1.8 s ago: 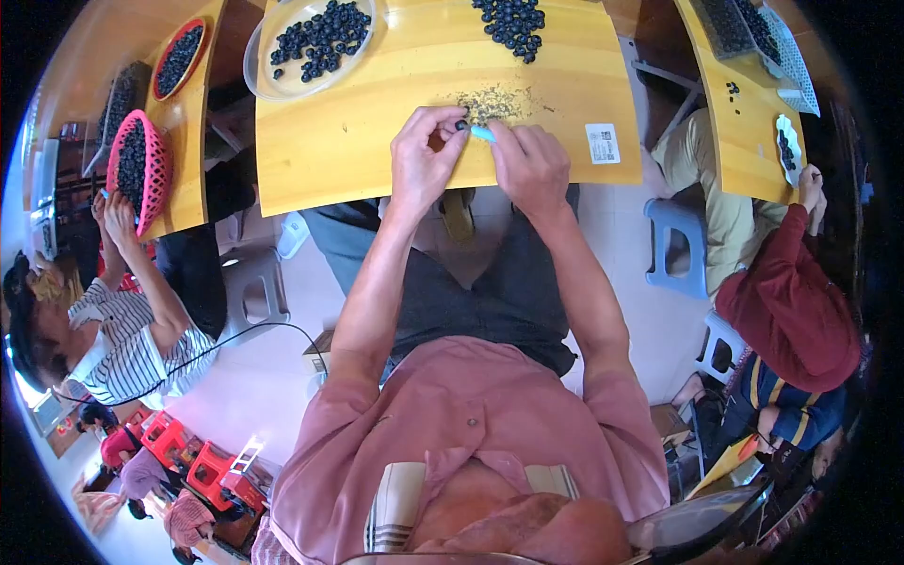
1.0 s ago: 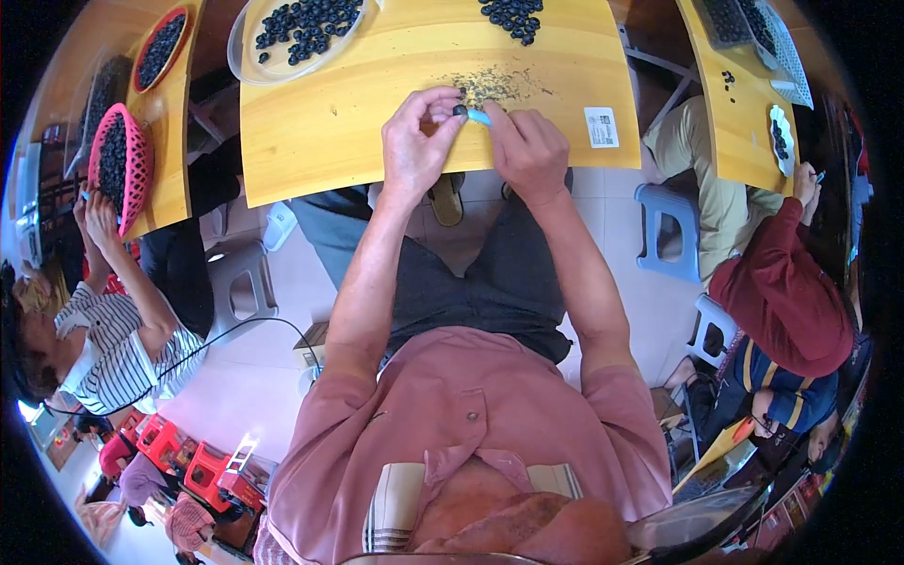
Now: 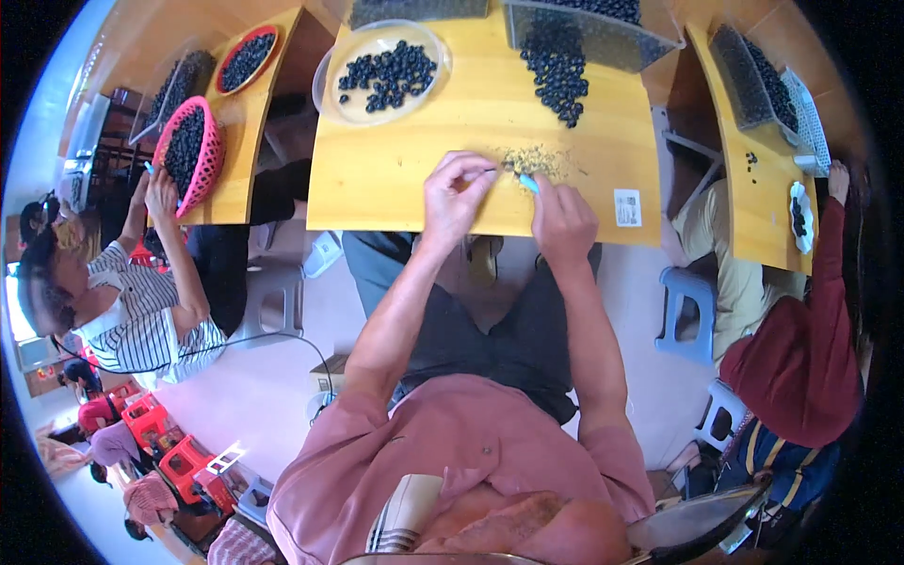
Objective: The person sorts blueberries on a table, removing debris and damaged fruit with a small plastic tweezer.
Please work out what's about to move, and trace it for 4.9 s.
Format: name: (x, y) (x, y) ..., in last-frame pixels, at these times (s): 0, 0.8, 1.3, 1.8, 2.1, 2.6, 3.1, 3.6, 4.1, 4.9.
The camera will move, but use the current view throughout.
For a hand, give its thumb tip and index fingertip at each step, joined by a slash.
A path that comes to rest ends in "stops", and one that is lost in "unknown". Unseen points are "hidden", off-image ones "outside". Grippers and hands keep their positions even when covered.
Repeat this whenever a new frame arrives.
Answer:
dark blueberry: hidden hidden hidden (467, 119) (488, 162) (502, 174) (504, 178) (496, 171) hidden hidden
dark blueberry: hidden (576, 132) (576, 132) (576, 132) (576, 132) (576, 132) (576, 132) (576, 132) (576, 132) (539, 115)
left hand: (488, 175)/(489, 165) (529, 98)/(527, 85) (538, 95)/(539, 86) (481, 123)/(477, 112) (495, 168)/(494, 156) (504, 181)/(503, 163) (506, 183)/(503, 162) (498, 177)/(495, 165) (433, 79)/(431, 55) (561, 133)/(566, 129)

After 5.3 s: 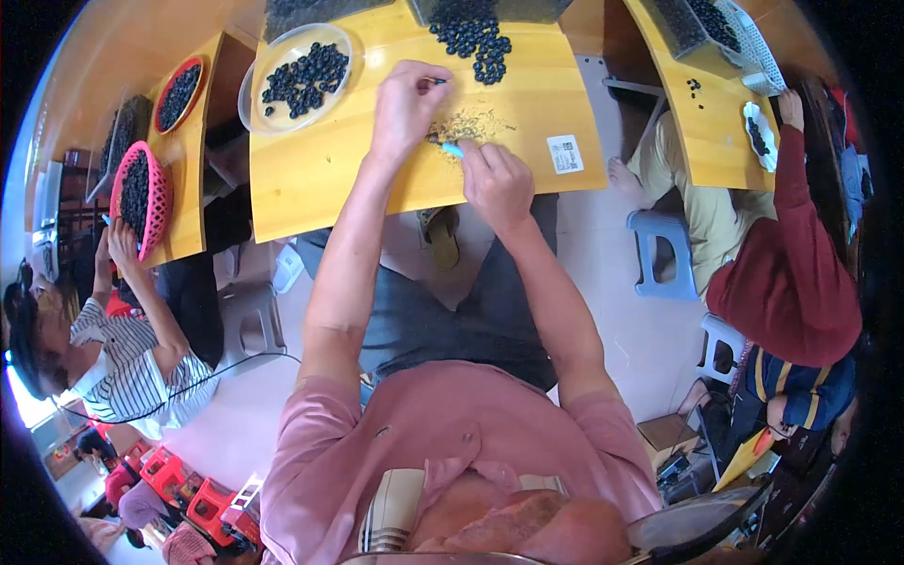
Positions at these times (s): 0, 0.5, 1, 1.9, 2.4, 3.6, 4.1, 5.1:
dark blueberry: (438, 81) (433, 146) (435, 147) (413, 141) hidden hidden hidden hidden
dark blueberry: hidden hidden hidden hidden hidden (442, 93) (436, 146) (432, 143)
left hand: (446, 86)/(445, 74) (438, 151)/(431, 131) (438, 154)/(432, 130) (416, 146)/(411, 136) (426, 69)/(427, 60) (447, 102)/(445, 88) (438, 151)/(431, 129) (435, 149)/(420, 127)

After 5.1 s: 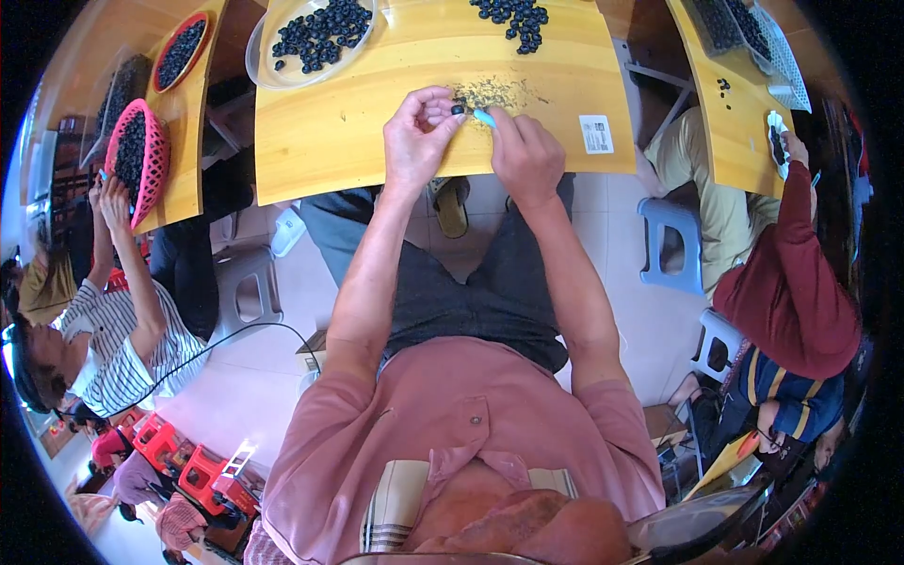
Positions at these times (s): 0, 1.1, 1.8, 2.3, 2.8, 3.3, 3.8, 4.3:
dark blueberry: hidden hidden hidden (458, 37) (459, 112) (464, 116) (462, 117) hidden
left hand: (461, 116)/(446, 90) (438, 108)/(437, 94) (523, 53)/(514, 40) (468, 44)/(461, 31) (463, 120)/(456, 100) (466, 123)/(461, 100) (463, 123)/(453, 105) (366, 64)/(360, 48)

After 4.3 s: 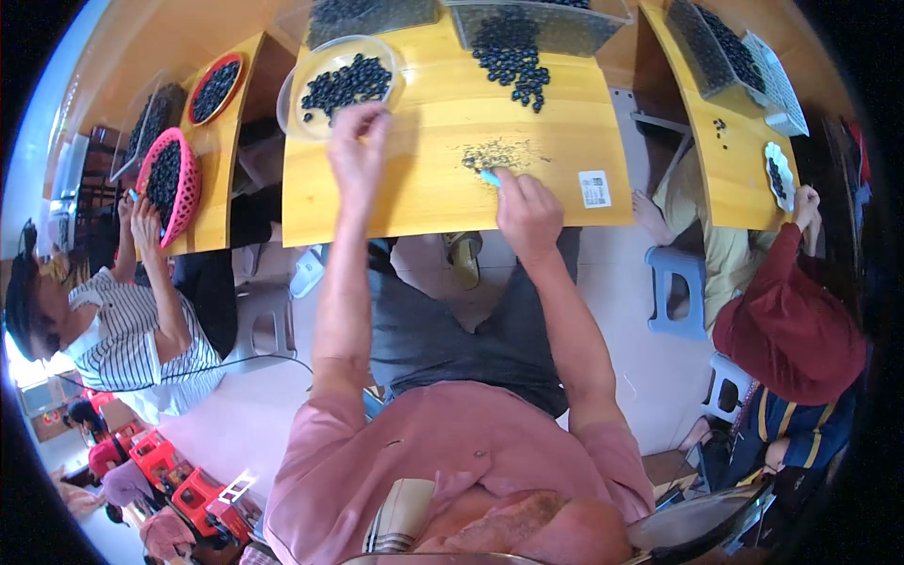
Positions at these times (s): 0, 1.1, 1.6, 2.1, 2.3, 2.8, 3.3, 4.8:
dark blueberry: hidden hidden (460, 101) (469, 170) (472, 170) (475, 172) (460, 164) hidden
left hand: (388, 121)/(384, 106) (514, 102)/(513, 89) (467, 108)/(459, 100) (473, 174)/(468, 159) (475, 177)/(470, 156) (475, 180)/(468, 158) (462, 169)/(461, 156) (502, 112)/(501, 102)

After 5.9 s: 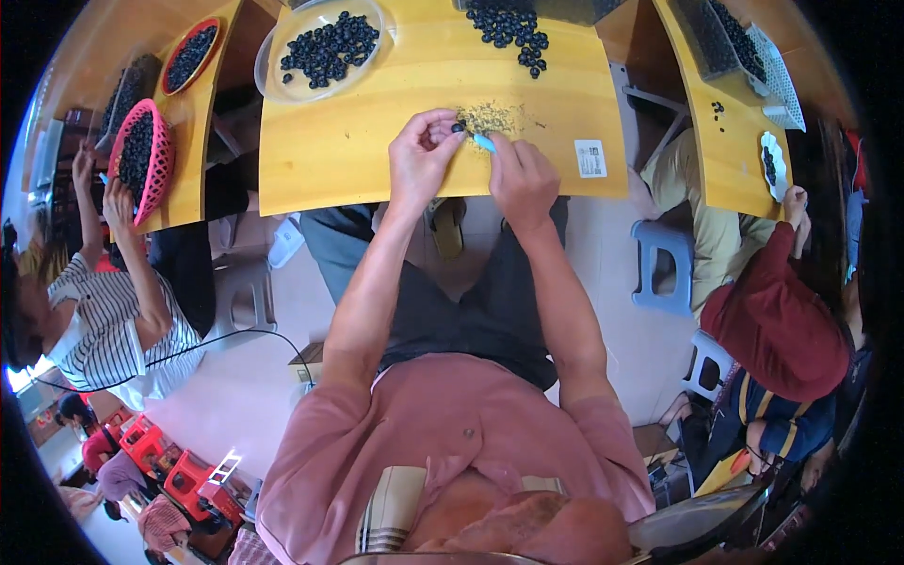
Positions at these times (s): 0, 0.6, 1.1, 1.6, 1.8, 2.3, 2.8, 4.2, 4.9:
dark blueberry: hidden hidden hidden hidden hidden (495, 54) (442, 120) (469, 131) (342, 64)
left hand: (460, 132)/(452, 112) (467, 141)/(464, 116) (457, 133)/(450, 117) (382, 40)/(385, 19) (492, 54)/(497, 42) (502, 57)/(505, 46) (448, 123)/(441, 104) (469, 138)/(463, 115) (344, 75)/(340, 59)

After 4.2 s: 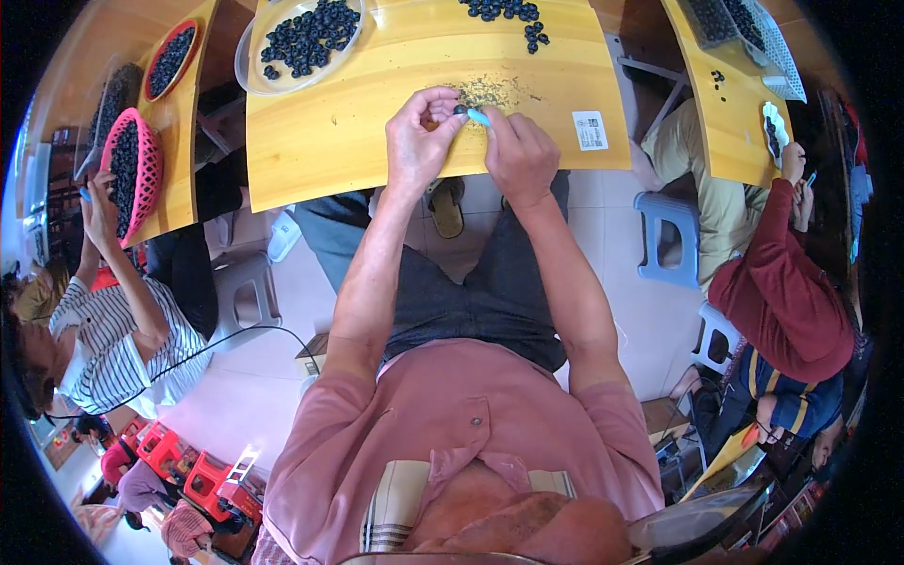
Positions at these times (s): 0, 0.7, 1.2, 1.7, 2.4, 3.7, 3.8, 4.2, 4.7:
dark blueberry: (460, 109) (322, 50) hidden hidden hidden hidden hidden hidden hidden
dark blueberry: hidden hidden hidden (460, 21) (456, 108) (413, 85) (354, 56) hidden hidden
left hand: (461, 116)/(453, 93) (325, 62)/(320, 46) (537, 46)/(518, 35) (469, 30)/(472, 22) (458, 114)/(451, 90) (412, 91)/(409, 79) (356, 64)/(350, 52) (479, 20)/(483, 7) (507, 49)/(508, 39)

